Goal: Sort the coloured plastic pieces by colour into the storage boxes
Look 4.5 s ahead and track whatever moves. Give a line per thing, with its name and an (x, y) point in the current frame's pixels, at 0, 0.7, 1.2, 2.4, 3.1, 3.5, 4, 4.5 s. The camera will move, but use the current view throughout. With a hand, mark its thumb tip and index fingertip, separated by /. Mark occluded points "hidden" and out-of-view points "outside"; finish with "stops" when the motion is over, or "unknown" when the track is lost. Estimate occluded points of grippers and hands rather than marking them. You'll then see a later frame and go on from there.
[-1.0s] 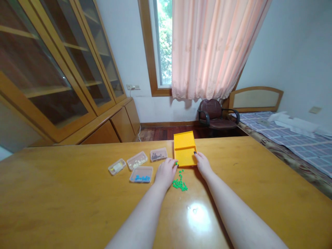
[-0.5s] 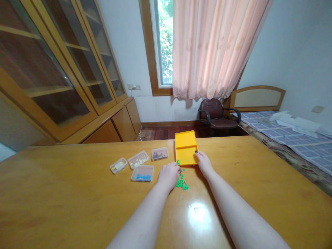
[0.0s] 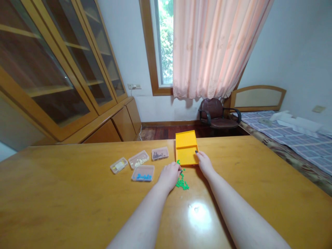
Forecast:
left hand: (180, 171)/(180, 171) (181, 167)/(183, 166) (178, 171)/(180, 172) (168, 163)/(170, 160) (167, 169)/(160, 165) (164, 168)/(158, 166) (166, 167)/(167, 168) (173, 164)/(176, 161)

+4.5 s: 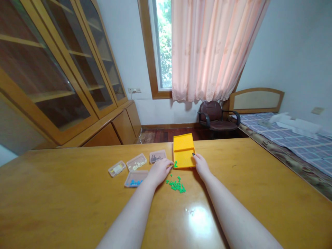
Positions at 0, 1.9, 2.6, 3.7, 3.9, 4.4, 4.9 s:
left hand: (171, 166)/(174, 163) (177, 165)/(178, 158) (170, 160)/(169, 150) (164, 178)/(167, 179) (166, 179)/(167, 180) (169, 170)/(169, 172) (169, 183)/(170, 181)
right hand: (192, 154)/(191, 156) (192, 155)/(191, 156) (185, 163)/(182, 159) (195, 153)/(193, 154) stops

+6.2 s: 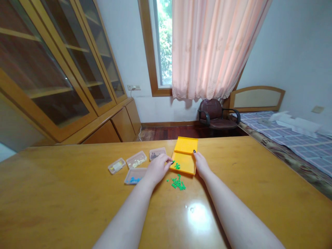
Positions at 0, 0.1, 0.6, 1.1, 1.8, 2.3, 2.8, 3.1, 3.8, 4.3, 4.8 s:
yellow hinged plastic box: (185, 155) (185, 155) (185, 154) (185, 155) (186, 154) (187, 153) (188, 152) stops
pile of green plastic pieces: (178, 184) (178, 184) (178, 184) (178, 184) (178, 184) (179, 183) (171, 175) (171, 175) (171, 176) (171, 177) (173, 175)
left hand: (171, 164)/(171, 162) (172, 163)/(173, 160) (172, 191)/(173, 185) (172, 184)/(171, 186) (181, 179)/(183, 179) (194, 193)/(197, 180) (180, 174)/(181, 167) (169, 164)/(171, 161) (176, 173)/(175, 173) (174, 171)/(174, 172) (178, 178)/(178, 175)

